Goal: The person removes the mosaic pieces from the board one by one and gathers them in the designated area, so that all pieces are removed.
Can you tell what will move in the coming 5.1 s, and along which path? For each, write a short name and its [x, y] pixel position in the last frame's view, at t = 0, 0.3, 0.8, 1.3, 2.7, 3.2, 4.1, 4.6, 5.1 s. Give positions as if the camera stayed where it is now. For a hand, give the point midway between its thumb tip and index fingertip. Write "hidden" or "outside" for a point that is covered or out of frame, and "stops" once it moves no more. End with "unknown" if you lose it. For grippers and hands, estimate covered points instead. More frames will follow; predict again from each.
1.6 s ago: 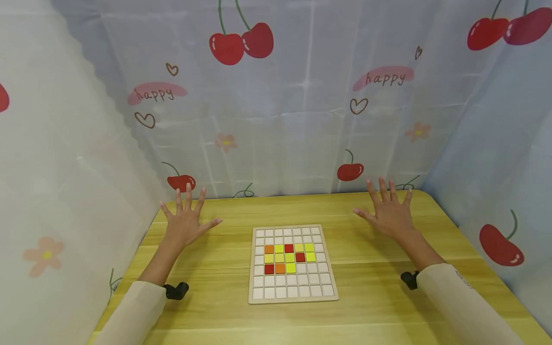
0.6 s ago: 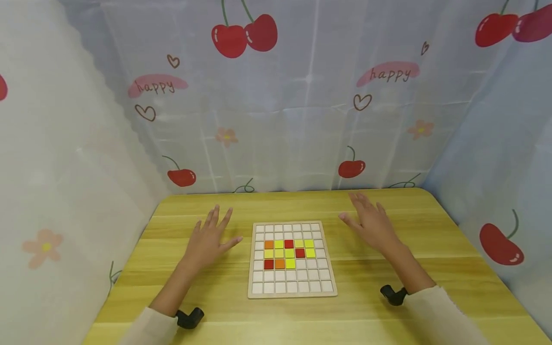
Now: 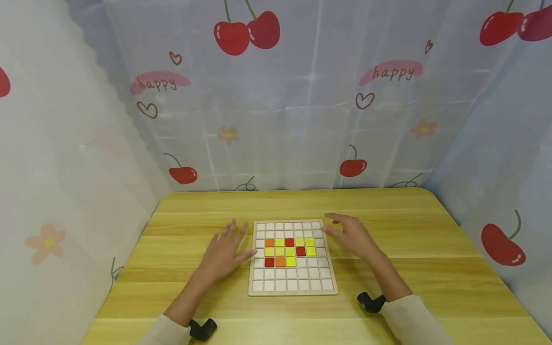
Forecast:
left hand: [253, 237] [257, 242] [258, 249] unknown
right hand: [326, 222] [320, 228] [318, 236] [316, 240] stops

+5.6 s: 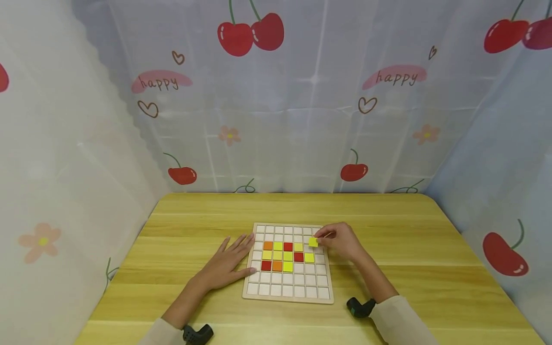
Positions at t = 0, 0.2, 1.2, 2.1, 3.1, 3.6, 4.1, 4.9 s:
yellow square mosaic tile: [313, 242] [316, 240] [332, 231] [344, 232] [351, 233] stops
right hand: [318, 239] [321, 237] [338, 228] [350, 228] [357, 229] stops

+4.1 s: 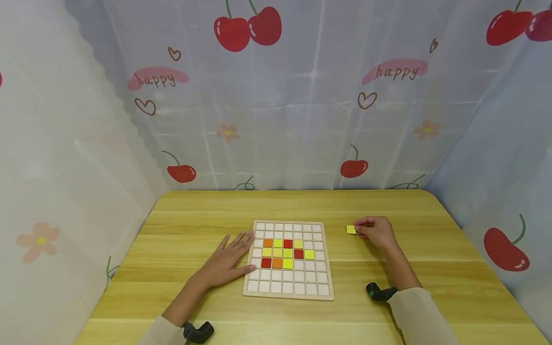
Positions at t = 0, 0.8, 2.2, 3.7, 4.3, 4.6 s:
right hand: [357, 226] [356, 223] [322, 241] [315, 251] stops

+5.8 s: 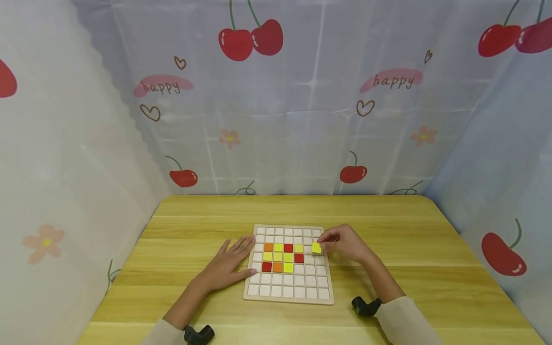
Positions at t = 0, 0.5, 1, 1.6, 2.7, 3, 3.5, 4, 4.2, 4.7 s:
yellow square mosaic tile: [317, 247] [321, 240] [326, 236] [331, 233] [349, 229] [354, 230] [359, 232] stops
right hand: [322, 245] [328, 237] [332, 233] [338, 230] [355, 225] [360, 227] stops

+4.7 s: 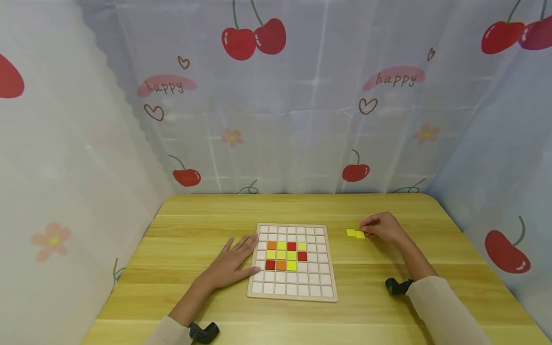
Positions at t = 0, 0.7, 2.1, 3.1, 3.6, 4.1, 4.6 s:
right hand: [364, 228] [345, 229] [308, 242] stops

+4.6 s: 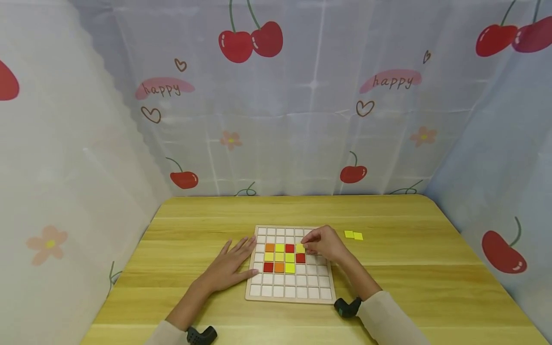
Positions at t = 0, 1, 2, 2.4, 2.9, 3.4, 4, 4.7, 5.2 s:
pale yellow square mosaic tile: [300, 248] [315, 238] [332, 230] [341, 227] [353, 228] [362, 229] [369, 234] stops
right hand: [305, 245] [320, 233] [338, 225] [347, 223] [358, 223] [368, 225] [374, 231] stops

